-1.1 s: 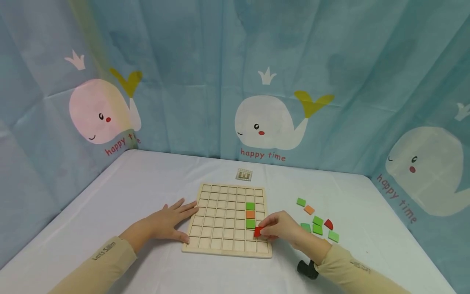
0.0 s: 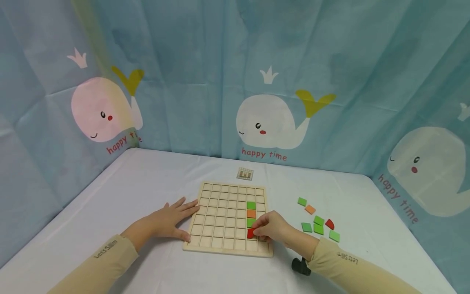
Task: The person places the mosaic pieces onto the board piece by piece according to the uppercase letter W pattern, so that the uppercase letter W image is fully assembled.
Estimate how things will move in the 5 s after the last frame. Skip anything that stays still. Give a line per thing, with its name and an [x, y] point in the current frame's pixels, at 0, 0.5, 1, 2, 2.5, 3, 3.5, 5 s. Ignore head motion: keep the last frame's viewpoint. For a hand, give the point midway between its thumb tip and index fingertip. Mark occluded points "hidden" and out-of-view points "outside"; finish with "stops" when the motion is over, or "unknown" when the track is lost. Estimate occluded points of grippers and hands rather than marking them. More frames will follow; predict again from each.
right hand: [248, 235] [247, 234] [248, 234] [274, 219] [281, 213] [290, 201] [300, 200] [302, 206]

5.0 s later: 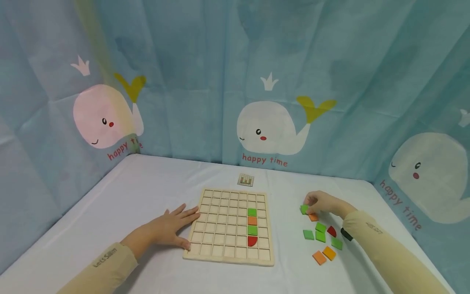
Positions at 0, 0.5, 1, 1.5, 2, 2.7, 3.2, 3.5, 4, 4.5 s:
light green square tile: [305, 209] [303, 206] [296, 199] [287, 199] [277, 201] [264, 208] [255, 217] [250, 224] [243, 235] [241, 240]
right hand: [304, 212] [303, 209] [295, 202] [284, 199] [274, 201] [261, 208] [253, 218] [246, 224] [239, 236] [237, 242]

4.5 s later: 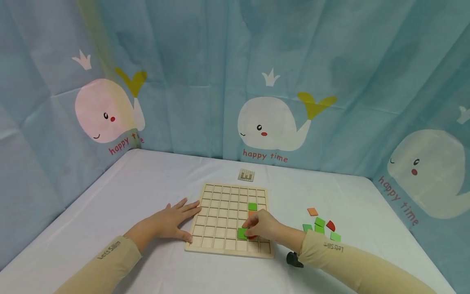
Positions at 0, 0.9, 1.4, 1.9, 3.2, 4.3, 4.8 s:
right hand: [238, 235] [253, 221] [269, 209] [284, 203] [309, 209] [311, 215] [314, 215]

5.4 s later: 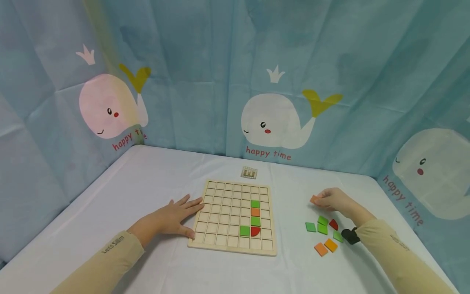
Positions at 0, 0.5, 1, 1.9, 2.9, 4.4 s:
orange square tile: [315, 200] [307, 194] [297, 192] [277, 195] [256, 212] [235, 227]
right hand: [313, 205] [305, 196] [296, 193] [275, 195] [253, 212] [231, 228]

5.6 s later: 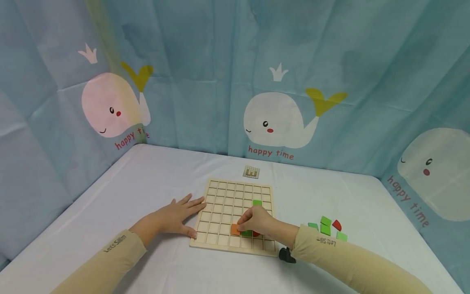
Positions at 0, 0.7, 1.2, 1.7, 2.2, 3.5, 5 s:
darker green square tile: [312, 225] [312, 225] [312, 225] [312, 225] [312, 225] [310, 225] [278, 205]
right hand: [232, 231] [252, 216] [278, 209] [293, 214] [306, 224] [308, 229] [275, 207]

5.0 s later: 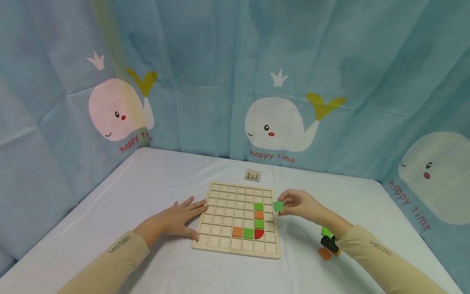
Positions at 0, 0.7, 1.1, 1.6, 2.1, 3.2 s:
darker green square tile: [278, 207] [263, 210] [255, 215] [248, 217] [241, 219] [238, 222]
right hand: [276, 209] [259, 209] [252, 215] [244, 217] [237, 220] [243, 214]

